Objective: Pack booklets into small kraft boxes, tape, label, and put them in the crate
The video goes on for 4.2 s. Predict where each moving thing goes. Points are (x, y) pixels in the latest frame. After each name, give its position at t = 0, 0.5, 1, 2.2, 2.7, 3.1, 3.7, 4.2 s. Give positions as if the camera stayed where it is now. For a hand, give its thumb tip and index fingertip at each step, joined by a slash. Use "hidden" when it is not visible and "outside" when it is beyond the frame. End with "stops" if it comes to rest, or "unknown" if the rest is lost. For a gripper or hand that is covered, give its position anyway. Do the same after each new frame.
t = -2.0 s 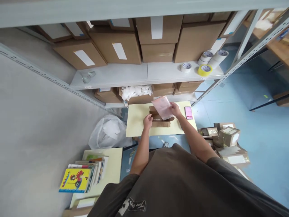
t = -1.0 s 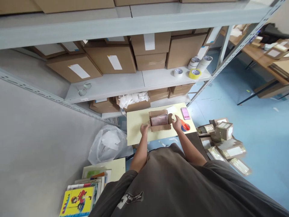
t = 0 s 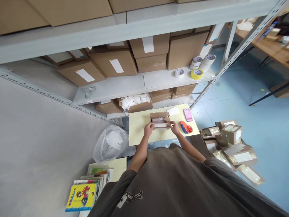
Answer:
small kraft box: (160, 121) (161, 121) (159, 123) (154, 122) (155, 122) (154, 123) stops
orange and blue tape dispenser: (186, 127) (186, 127) (186, 127) hidden (186, 123) (161, 120) (154, 123) (155, 118)
left hand: (154, 125)/(153, 123) (154, 120)/(153, 112) (153, 122)/(153, 120) (148, 120)/(145, 117) (148, 120)/(145, 117) (148, 121)/(146, 118) (150, 120)/(152, 120) (151, 119)/(152, 119)

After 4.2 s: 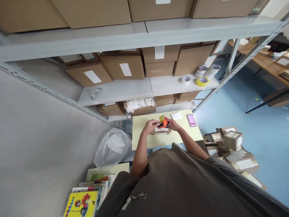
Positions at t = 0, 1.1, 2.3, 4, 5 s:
orange and blue tape dispenser: (163, 122) (164, 121) (164, 123) (173, 127) (176, 123)
left hand: (159, 123)/(160, 123) (150, 118)/(151, 118) unknown
right hand: (164, 127)/(166, 125) (166, 126)/(168, 122) (166, 127)/(168, 124) (172, 127)/(175, 127) (176, 125)/(178, 127)

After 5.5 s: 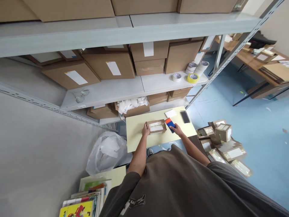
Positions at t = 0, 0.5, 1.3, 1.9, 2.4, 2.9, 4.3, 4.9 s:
small kraft box: (156, 127) (153, 125) (150, 129) (150, 129) (150, 129) hidden hidden (152, 126)
orange and blue tape dispenser: (170, 124) (164, 122) (156, 121) (154, 124) (162, 123) (162, 123) (168, 124) (159, 124)
left hand: (151, 125)/(147, 122) (148, 124)/(146, 123) (146, 118)/(148, 118) (147, 121)/(148, 123) (138, 126)/(139, 128) unknown
right hand: (169, 126)/(173, 126) (165, 124)/(168, 124) (159, 126)/(160, 122) (155, 126)/(159, 124) (163, 125)/(167, 124) (163, 125)/(167, 124) (167, 124)/(173, 125) (157, 124)/(163, 124)

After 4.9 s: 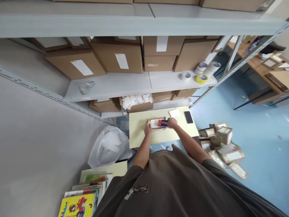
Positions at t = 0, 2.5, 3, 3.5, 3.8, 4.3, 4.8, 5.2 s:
small kraft box: (156, 124) (153, 125) (158, 118) (158, 121) stops
orange and blue tape dispenser: (163, 123) (179, 127) stops
folded strip of white labels: (174, 113) (174, 113) (174, 113) (174, 113) (174, 113) (173, 111) (177, 111) (182, 111)
left hand: (150, 123)/(148, 122) (149, 121)/(147, 121) (156, 125)/(151, 122) (154, 126)/(152, 123) (169, 116)/(168, 113) (170, 113)/(170, 114) (175, 113)/(176, 111) (179, 112)/(178, 111)

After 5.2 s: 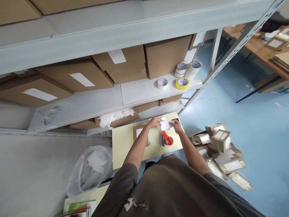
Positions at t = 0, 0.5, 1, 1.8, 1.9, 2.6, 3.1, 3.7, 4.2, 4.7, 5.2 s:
folded strip of white labels: (165, 124) (163, 124) (162, 124) (161, 124) (159, 125) (162, 123) stops
single white label: hidden hidden (161, 131) (157, 134) (157, 135) (140, 130) (142, 131) (151, 143) (155, 143) (158, 142) (159, 141)
left hand: (162, 126)/(160, 125) (163, 128)/(162, 126) (163, 128)/(161, 127) (159, 131)/(159, 126) (158, 134)/(157, 130) (146, 139)/(144, 136) (147, 139)/(146, 137) (153, 141)/(151, 138) (156, 142)/(154, 139) (159, 141)/(157, 139) (159, 142)/(158, 139)
right hand: (169, 121)/(171, 123) (165, 127)/(162, 121) (164, 127)/(166, 128) (165, 126)/(160, 125) (162, 127)/(157, 125) (152, 138)/(151, 138) (152, 139)/(153, 140) (151, 141)/(151, 141) (155, 140)/(155, 141) (158, 141)/(157, 141) (158, 142)/(157, 142)

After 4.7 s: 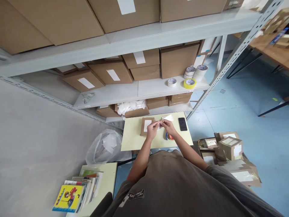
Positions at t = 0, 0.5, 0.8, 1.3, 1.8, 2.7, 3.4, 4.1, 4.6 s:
single white label: (160, 124) (161, 123) (158, 123) (152, 125) (119, 119) (119, 119) (146, 126) stops
translucent label backing paper: hidden hidden (161, 120) (154, 124) (141, 118) hidden hidden hidden hidden
left hand: (161, 123)/(160, 122) (161, 124)/(160, 122) (156, 121)/(157, 122) (152, 123)/(153, 124) (113, 119)/(118, 120) (119, 122)/(123, 123) (143, 129)/(144, 132) stops
right hand: (160, 122)/(160, 124) (160, 123)/(160, 125) (160, 124)/(160, 126) (153, 123)/(155, 125) (143, 118)/(147, 118) (131, 116)/(133, 118) (145, 128)/(148, 129) (146, 131)/(148, 129) (147, 131)/(148, 129)

